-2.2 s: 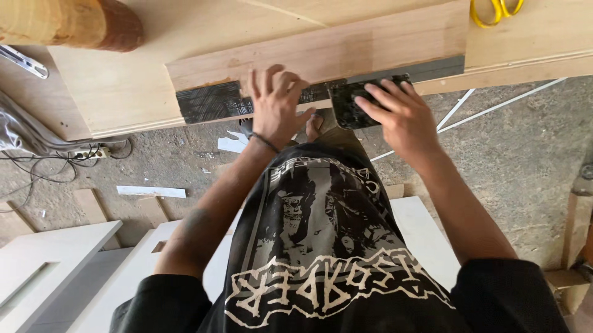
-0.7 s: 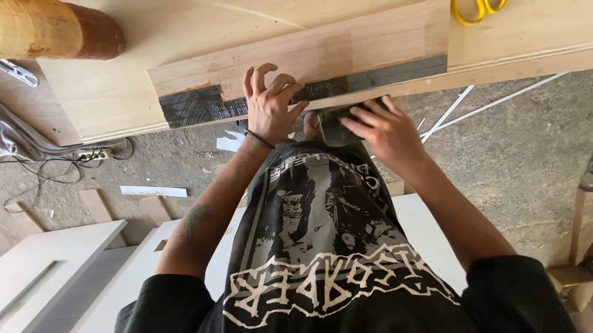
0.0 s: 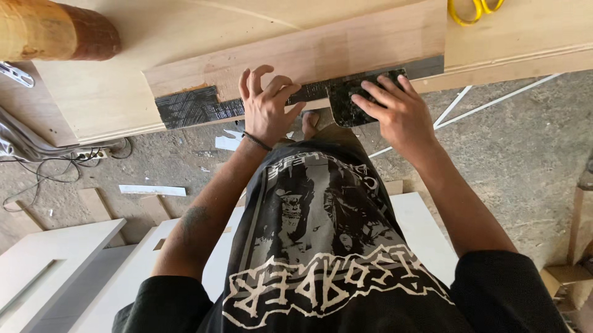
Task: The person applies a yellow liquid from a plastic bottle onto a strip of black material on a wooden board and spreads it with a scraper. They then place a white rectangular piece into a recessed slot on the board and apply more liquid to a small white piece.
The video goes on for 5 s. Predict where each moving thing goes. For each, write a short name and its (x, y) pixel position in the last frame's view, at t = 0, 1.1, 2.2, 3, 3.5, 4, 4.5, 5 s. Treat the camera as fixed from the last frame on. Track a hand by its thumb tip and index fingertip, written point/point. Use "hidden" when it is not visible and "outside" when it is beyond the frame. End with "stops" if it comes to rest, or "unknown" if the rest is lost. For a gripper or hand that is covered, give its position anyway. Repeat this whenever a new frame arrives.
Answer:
black scraper: (363, 97) (317, 107) (345, 122) (417, 109) (414, 101) (412, 96) (410, 96) (407, 94)
plastic bottle of yellow glue: (54, 31) (54, 31) (255, 93) (283, 122) (281, 123) (277, 126) stops
left hand: (303, 104)/(297, 90) (132, 71)/(73, 83) (249, 170)/(223, 107) (330, 147)/(309, 115) (327, 148)/(304, 114) (319, 152)/(297, 119) (316, 154)/(296, 120) (314, 152)/(293, 119)
right hand: (381, 106)/(356, 100) (320, 113)/(327, 103) (334, 132)/(350, 118) (423, 117)/(424, 109) (419, 107)/(424, 102) (417, 101)/(418, 90) (414, 101)/(416, 89) (413, 99)/(416, 91)

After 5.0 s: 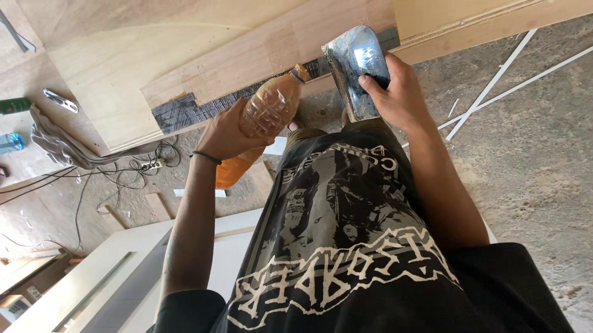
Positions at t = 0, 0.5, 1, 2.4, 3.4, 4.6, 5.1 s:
black scraper: (357, 72) (358, 72) (356, 72) (355, 70) (348, 56) (323, 65) (318, 83)
plastic bottle of yellow glue: (262, 120) (262, 119) (265, 121) (267, 120) (271, 125) (155, 51) (184, 40)
left hand: (273, 141)/(254, 112) (273, 141)/(253, 113) (275, 141)/(257, 112) (276, 141)/(257, 114) (282, 148)/(259, 115) (133, 47)/(90, 67) (171, 26)/(115, 48)
right hand: (362, 76)/(368, 68) (363, 76)/(366, 66) (361, 75)/(371, 75) (360, 74)/(368, 57) (356, 48)/(360, 37) (334, 73)/(328, 57) (341, 94)/(321, 79)

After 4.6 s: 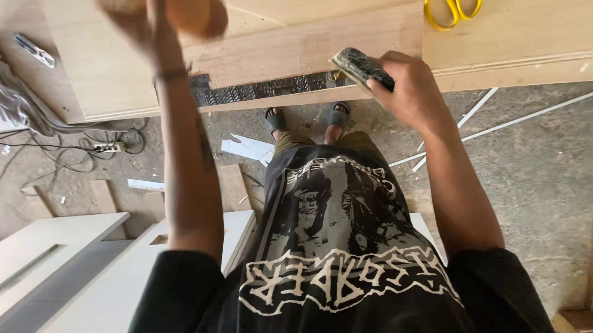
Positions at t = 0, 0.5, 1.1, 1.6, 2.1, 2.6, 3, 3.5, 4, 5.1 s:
black scraper: (361, 69) (344, 87) (354, 83) (351, 104) (329, 88) (361, 92) (372, 82) (374, 80) (381, 101) (399, 96)
plastic bottle of yellow glue: (185, 14) (218, 13) hidden hidden hidden hidden hidden hidden outside outside
left hand: (157, 4)/(94, 13) outside/(128, 0) (296, 94)/(290, 73) (294, 94)/(288, 74) (281, 94)/(275, 76) (287, 102)/(272, 73) (328, 86)/(325, 63) (328, 85)/(325, 69) stops
right hand: (371, 79)/(368, 63) (364, 102)/(349, 84) (365, 90)/(339, 79) (363, 106)/(338, 99) (345, 90)/(316, 83) (377, 93)/(349, 89) (389, 90)/(358, 77) (389, 87)/(360, 75) (402, 101)/(371, 97) (415, 97)/(391, 93)

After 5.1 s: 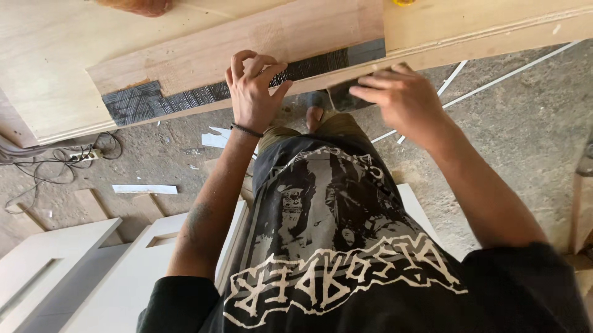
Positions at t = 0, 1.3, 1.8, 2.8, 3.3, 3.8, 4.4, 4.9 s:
black scraper: (363, 90) (400, 55) (399, 62) (405, 72) (368, 76) (383, 52) (343, 67) (301, 66)
left hand: (292, 84)/(285, 69) (289, 84)/(284, 68) (290, 84)/(285, 69) (291, 84)/(286, 69) (290, 85)/(284, 69) (288, 85)/(275, 63) (198, 83)/(175, 76) (96, 113)/(72, 117)
right hand: (380, 89)/(354, 87) (420, 58)/(387, 52) (418, 65)/(386, 61) (426, 70)/(397, 71) (372, 87)/(357, 65) (387, 79)/(390, 51) (351, 99)/(351, 69) (307, 105)/(306, 79)

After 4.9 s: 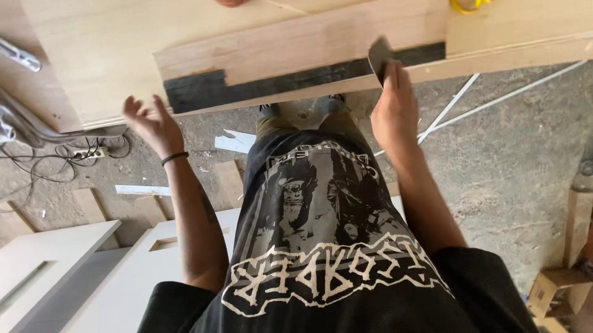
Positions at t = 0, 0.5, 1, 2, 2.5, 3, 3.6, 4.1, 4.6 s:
black scraper: (381, 59) (258, 93) (179, 108) (429, 23) outside hidden outside outside outside
plastic bottle of yellow glue: (230, 3) (230, 3) (230, 3) (230, 3) (230, 3) (230, 3) (230, 3) (230, 3) outside
thin wooden board with black strip: (304, 54) (304, 54) (304, 54) (295, 64) (215, 102) outside outside outside outside
left hand: (155, 96)/(132, 98) (149, 101)/(148, 92) (138, 121)/(130, 109) (167, 77)/(169, 87) (64, 208)/(47, 187) outside outside outside outside
right hand: (381, 97)/(382, 73) (278, 122)/(265, 97) (198, 133)/(189, 112) (441, 7)/(445, 20) outside unknown

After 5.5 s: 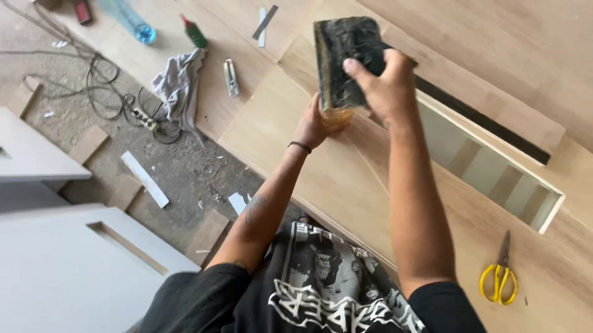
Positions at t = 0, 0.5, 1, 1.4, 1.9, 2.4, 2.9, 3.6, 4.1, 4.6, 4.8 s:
white rectangular laminate sheet: hidden hidden hidden hidden outside outside outside outside outside (162, 216) (214, 267)
left hand: (347, 122)/(329, 91) (303, 179)/(294, 179) (270, 202)/(270, 202) (151, 190)/(156, 192) (92, 146)/(97, 138) (32, 48)/(41, 52) outside outside (2, 82)/(14, 92) (191, 176)/(196, 177) (231, 226)/(241, 227)
right hand: (346, 58)/(362, 59) (384, 213)/(388, 226) (278, 197)/(279, 201) (141, 159)/(148, 167) (33, 29)/(44, 23) outside outside outside (60, 178)/(83, 178) (189, 275)/(193, 278) (224, 296)/(221, 301)

